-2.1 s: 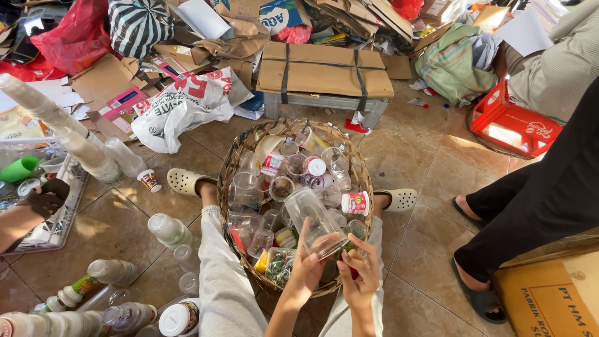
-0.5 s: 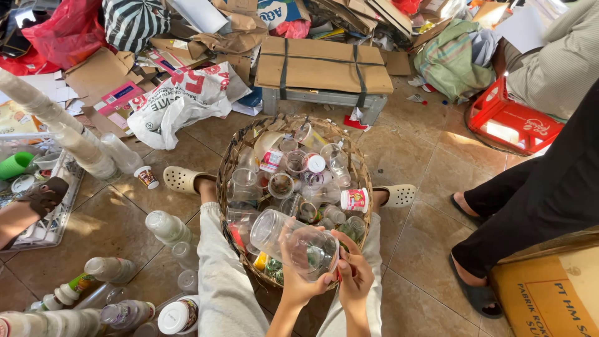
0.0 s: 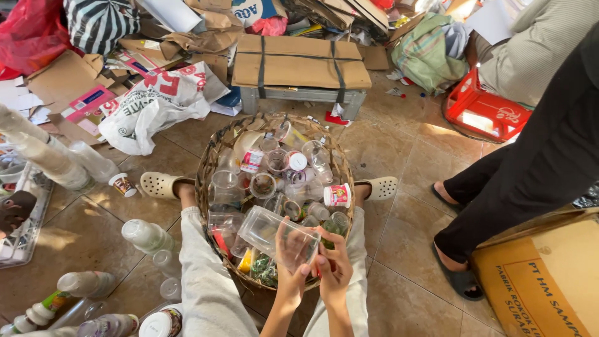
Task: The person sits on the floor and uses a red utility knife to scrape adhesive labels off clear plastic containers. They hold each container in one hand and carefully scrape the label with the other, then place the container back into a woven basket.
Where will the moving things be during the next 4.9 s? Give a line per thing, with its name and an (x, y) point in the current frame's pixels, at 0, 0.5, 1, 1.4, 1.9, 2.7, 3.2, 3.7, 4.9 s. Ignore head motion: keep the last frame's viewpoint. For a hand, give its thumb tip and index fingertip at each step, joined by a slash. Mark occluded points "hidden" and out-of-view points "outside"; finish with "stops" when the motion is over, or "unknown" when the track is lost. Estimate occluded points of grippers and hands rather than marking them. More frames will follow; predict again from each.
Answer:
clear plastic cup: (280, 238) (277, 232) (275, 232) (278, 232) (277, 236) (271, 235) (273, 234) (276, 234) (263, 227)
red utility knife: (319, 269) (311, 269) (309, 268) (313, 266) (314, 264) (310, 261) (307, 259) (310, 268) (325, 273)
left hand: (311, 266)/(288, 218) (303, 260)/(283, 216) (301, 257)/(285, 217) (302, 257)/(290, 219) (298, 261)/(294, 221) (285, 256)/(303, 239) (299, 256)/(296, 229) (306, 254)/(286, 222) (256, 234)/(279, 223)
right hand: (319, 259)/(316, 255) (311, 258)/(308, 251) (309, 256)/(307, 249) (311, 253)/(310, 239) (309, 257)/(308, 249) (288, 257)/(288, 249) (303, 256)/(299, 250) (315, 247)/(307, 239) (314, 242)/(308, 238)

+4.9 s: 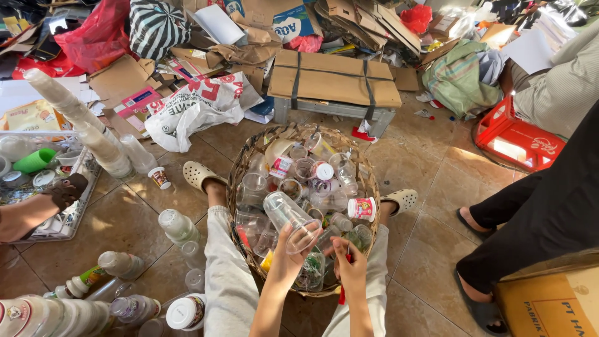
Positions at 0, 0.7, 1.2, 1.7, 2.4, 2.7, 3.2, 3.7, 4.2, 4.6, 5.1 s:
clear plastic cup: (292, 222) (314, 230) (311, 221) (315, 229) (327, 240) (295, 242) (287, 241) (289, 247) (282, 250) (284, 249) (292, 255)
red utility knife: (345, 274) (349, 266) (358, 261) (357, 260) (365, 268) (352, 272) (337, 278) (339, 280) (332, 280) (334, 276) (337, 284)
left hand: (286, 227)/(306, 221) (307, 235)/(319, 225) (319, 242)/(303, 214) (320, 253)/(312, 210) (342, 272)/(327, 221) (328, 260)/(304, 220) (313, 254)/(285, 221) (320, 257)/(295, 225) (312, 263)/(267, 220) (316, 263)/(270, 219) (314, 274)/(283, 218)
right hand: (338, 243)/(331, 239) (339, 244)/(341, 245) (340, 248)/(343, 240) (339, 252)/(340, 247) (340, 260)/(355, 253) (328, 274)/(352, 230) (328, 280)/(336, 242) (331, 277)/(338, 240) (323, 282)/(318, 262) (330, 271)/(334, 237) (340, 273)/(336, 244)

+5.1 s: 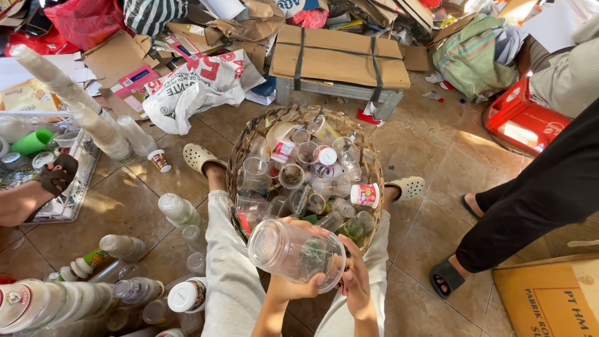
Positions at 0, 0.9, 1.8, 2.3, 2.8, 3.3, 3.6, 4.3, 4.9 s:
clear plastic cup: (298, 254) (299, 250) (301, 240) (306, 232) (303, 228) (306, 225) (308, 226) (306, 228) (303, 229)
red utility knife: (343, 281) (344, 277) (357, 272) (362, 268) (359, 267) (356, 262) (356, 260) (358, 267) (357, 268)
left hand: (322, 274)/(289, 214) (324, 280)/(296, 215) (314, 265)/(303, 208) (310, 247)/(312, 207) (304, 242)/(306, 210) (310, 234)/(307, 209) (312, 234)/(310, 210) (305, 240)/(311, 208) (306, 242)/(306, 209)
right hand: (348, 270)/(343, 238) (348, 267)/(338, 236) (337, 266)/(340, 252) (339, 257)/(345, 258) (336, 255)/(338, 252) (340, 250)/(343, 246) (342, 250)/(343, 246) (351, 251)/(352, 247) (339, 253)/(341, 249)

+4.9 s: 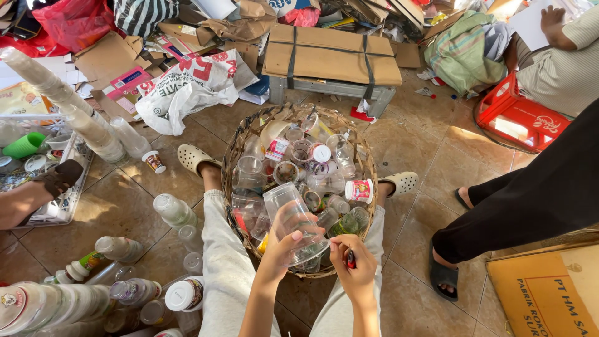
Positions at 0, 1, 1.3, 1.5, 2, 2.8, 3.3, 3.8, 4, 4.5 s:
clear plastic cup: (296, 224) (290, 217) (288, 223) (289, 222) (283, 223) (270, 234) (266, 234) (262, 228) stops
red utility knife: (350, 260) (341, 260) (338, 262) (334, 263) (328, 261) (317, 264) (319, 262) (313, 259) stops
left hand: (298, 236)/(299, 204) (299, 227)/(282, 197) (312, 229)/(276, 202) (314, 230)/(276, 200) (310, 231)/(291, 207) (300, 236)/(283, 208) (295, 236)/(268, 206) (289, 232)/(262, 205) (288, 233)/(244, 206) (290, 229)/(261, 205)
right hand: (332, 246)/(334, 242) (313, 257)/(327, 250) (312, 261)/(319, 249) (311, 258)/(314, 254) (310, 253)/(307, 256) (301, 257)/(302, 262) (300, 255)/(302, 259) (298, 253)/(299, 255) stops

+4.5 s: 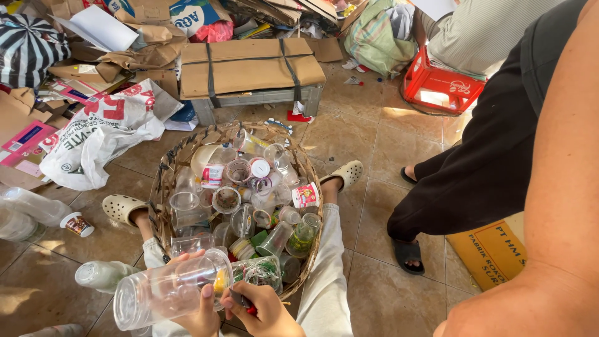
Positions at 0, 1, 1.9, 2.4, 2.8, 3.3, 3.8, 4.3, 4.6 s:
clear plastic cup: (174, 289) (212, 261) (198, 270) (208, 268) (213, 267) (216, 267) (227, 265) (219, 264) (222, 267)
red utility knife: (244, 302) (264, 299) (274, 300) (276, 303) (281, 296) (280, 294) (287, 299) (282, 290) (282, 311)
left hand: (207, 280)/(165, 263) (202, 273)/(223, 246) (177, 287)/(197, 246) (187, 280)/(210, 244) (190, 280)/(216, 243) (197, 272)/(225, 247) (199, 263)/(232, 250) (190, 266)/(227, 240) (191, 267)/(232, 240)
right hand: (225, 303)/(227, 303) (249, 302)/(242, 285) (256, 305)/(247, 291) (248, 305)/(241, 291) (256, 296)/(259, 293) (258, 290)/(259, 288) (260, 299)/(262, 295) (275, 279)/(269, 263) (270, 289)/(261, 262)

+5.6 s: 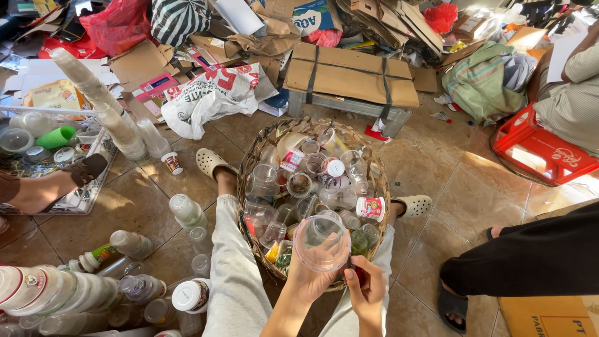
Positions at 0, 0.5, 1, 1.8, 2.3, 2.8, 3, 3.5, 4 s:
clear plastic cup: (323, 242) (324, 246) (321, 228) (316, 231) (306, 238) (307, 242) (302, 242) (300, 242) (310, 244)
red utility knife: (358, 275) (361, 284) (362, 279) (363, 277) (352, 279) (351, 280) (348, 279) (339, 278) (352, 272)
left hand: (303, 225)/(337, 227) (310, 225)/(342, 234) (301, 234)/(319, 211) (339, 263)/(319, 220) (334, 249)/(298, 217) (331, 252)/(303, 223) (329, 251)/(294, 221) (327, 252)/(294, 222) (333, 256)/(306, 222)
right hand: (348, 272)/(354, 261) (346, 278)/(349, 274) (347, 267)/(362, 246) (371, 274)/(385, 244) (341, 279)/(347, 262) (343, 277)/(354, 258) (339, 279)/(347, 258) (338, 274)/(345, 255) (348, 271)/(357, 252)

